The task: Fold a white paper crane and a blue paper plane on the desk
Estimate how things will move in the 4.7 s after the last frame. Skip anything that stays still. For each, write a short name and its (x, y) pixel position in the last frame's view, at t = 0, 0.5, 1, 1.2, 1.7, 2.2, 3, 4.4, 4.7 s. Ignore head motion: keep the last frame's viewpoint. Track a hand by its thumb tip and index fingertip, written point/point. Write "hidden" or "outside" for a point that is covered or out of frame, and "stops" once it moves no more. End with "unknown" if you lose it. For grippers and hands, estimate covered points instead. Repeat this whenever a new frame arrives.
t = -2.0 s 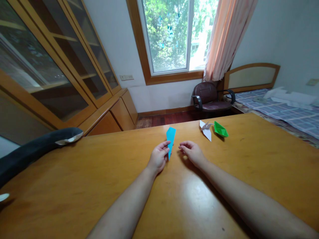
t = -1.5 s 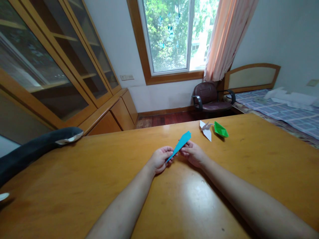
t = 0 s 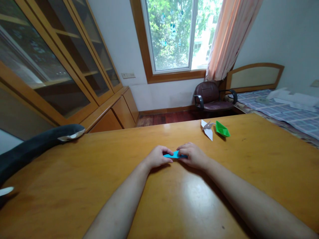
left hand: (172, 162)/(173, 157) (173, 156)/(174, 155) (176, 158)/(178, 160) (178, 158)/(179, 161) (178, 156)/(177, 159) (179, 156)/(177, 158) (180, 154)/(176, 156) (177, 156)/(175, 156) (176, 155)/(174, 156)
right hand: (177, 159)/(178, 159) (179, 157)/(181, 157) (182, 157)/(181, 158) (182, 157)/(182, 159) (182, 157)/(182, 160) (182, 154)/(182, 157) (184, 152)/(185, 155) (180, 152)/(183, 152) (180, 153)/(182, 154)

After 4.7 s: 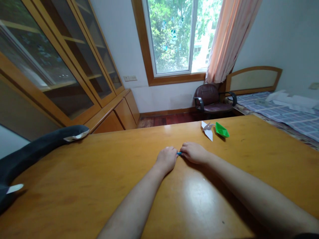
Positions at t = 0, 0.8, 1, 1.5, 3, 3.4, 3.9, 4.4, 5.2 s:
left hand: (178, 155)/(176, 156) (177, 156)/(177, 155) (177, 156)/(178, 155) (179, 157)/(179, 157) (177, 154)/(177, 155) (176, 155)/(176, 156) (178, 153)/(175, 149) (178, 151)/(176, 148) (178, 152)/(176, 151)

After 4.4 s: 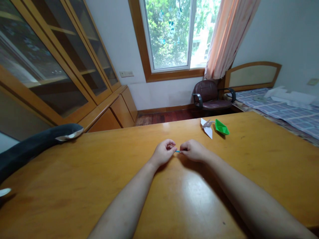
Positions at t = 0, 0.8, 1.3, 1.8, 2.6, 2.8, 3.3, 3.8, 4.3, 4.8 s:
blue paper plane: (178, 152) (179, 151) (190, 159) (188, 154) (180, 150) (179, 152) (178, 150) (180, 144) stops
left hand: (177, 150)/(175, 147) (176, 150)/(174, 150) (176, 150)/(172, 147) (180, 143)/(175, 143) (186, 149)/(182, 147) (183, 150)/(182, 150) (182, 151)/(183, 152) (181, 150)/(182, 145) (179, 146)/(180, 143) (178, 146)/(180, 144)
right hand: (181, 152)/(182, 155) (181, 152)/(182, 156) (182, 155)/(181, 157) (180, 141)/(184, 143) (181, 139)/(183, 140) (180, 140)/(181, 142) (179, 141)/(182, 143) (181, 138)/(184, 139) (179, 141)/(180, 141) (179, 141)/(179, 140)

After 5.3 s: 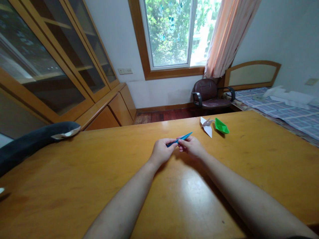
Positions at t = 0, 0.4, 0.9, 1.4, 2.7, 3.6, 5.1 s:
blue paper plane: (179, 140) (180, 141) (180, 142) (179, 142) (179, 144) (178, 147) (177, 147)
left hand: (177, 145)/(179, 142) (175, 145)/(178, 145) (178, 147)/(181, 144) (176, 145)/(177, 141) (174, 146)/(175, 147) (177, 148)/(176, 150) (175, 148)/(174, 150)
right hand: (177, 141)/(177, 140) (177, 143)/(178, 141) (179, 141)/(179, 140) (178, 142)/(180, 140) (184, 145)/(182, 146) (180, 146)/(180, 150) (179, 147)/(180, 149)

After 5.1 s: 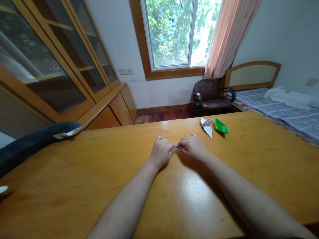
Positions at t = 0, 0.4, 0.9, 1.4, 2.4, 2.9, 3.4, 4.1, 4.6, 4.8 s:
blue paper plane: (177, 147) (177, 147) (176, 147) (173, 145) (170, 144) (168, 144) (170, 139) (169, 138) (171, 137) (173, 137)
left hand: (176, 148)/(175, 150) (175, 146)/(175, 149) (171, 146)/(171, 149) (174, 145)/(172, 142) (171, 141)/(168, 143) (169, 140)/(166, 140) (174, 143)/(169, 138) (175, 141)/(171, 141) (177, 143)/(174, 141) (177, 142)/(175, 142)
right hand: (180, 147)/(180, 149) (182, 146)/(181, 150) (184, 147)/(183, 149) (179, 147)/(180, 150) (175, 148)/(179, 154) (176, 150)/(173, 148) (179, 147)/(174, 148) (177, 145)/(177, 146) stops

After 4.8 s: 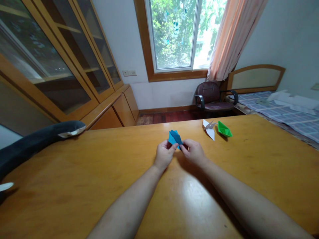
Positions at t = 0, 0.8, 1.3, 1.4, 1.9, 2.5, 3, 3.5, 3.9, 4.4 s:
blue paper plane: (175, 139) (190, 138) (190, 139) (190, 140) (191, 140) (188, 142) (195, 136) (190, 142) (195, 138) (192, 136)
left hand: (179, 144)/(177, 144) (183, 150)/(184, 142) (181, 149)/(185, 144) (180, 149)/(185, 144) (181, 149)/(184, 143) (183, 150)/(179, 150) (175, 143)/(173, 144) (178, 149)/(176, 147) (170, 143)/(168, 142) (176, 149)/(173, 147)
right hand: (180, 146)/(180, 149) (182, 145)/(181, 144) (181, 147)/(181, 144) (181, 146)/(181, 144) (182, 146)/(182, 144) (182, 149)/(185, 150) (188, 139)/(191, 139) (182, 148)/(185, 146) (189, 140)/(192, 138) (185, 142)/(189, 141)

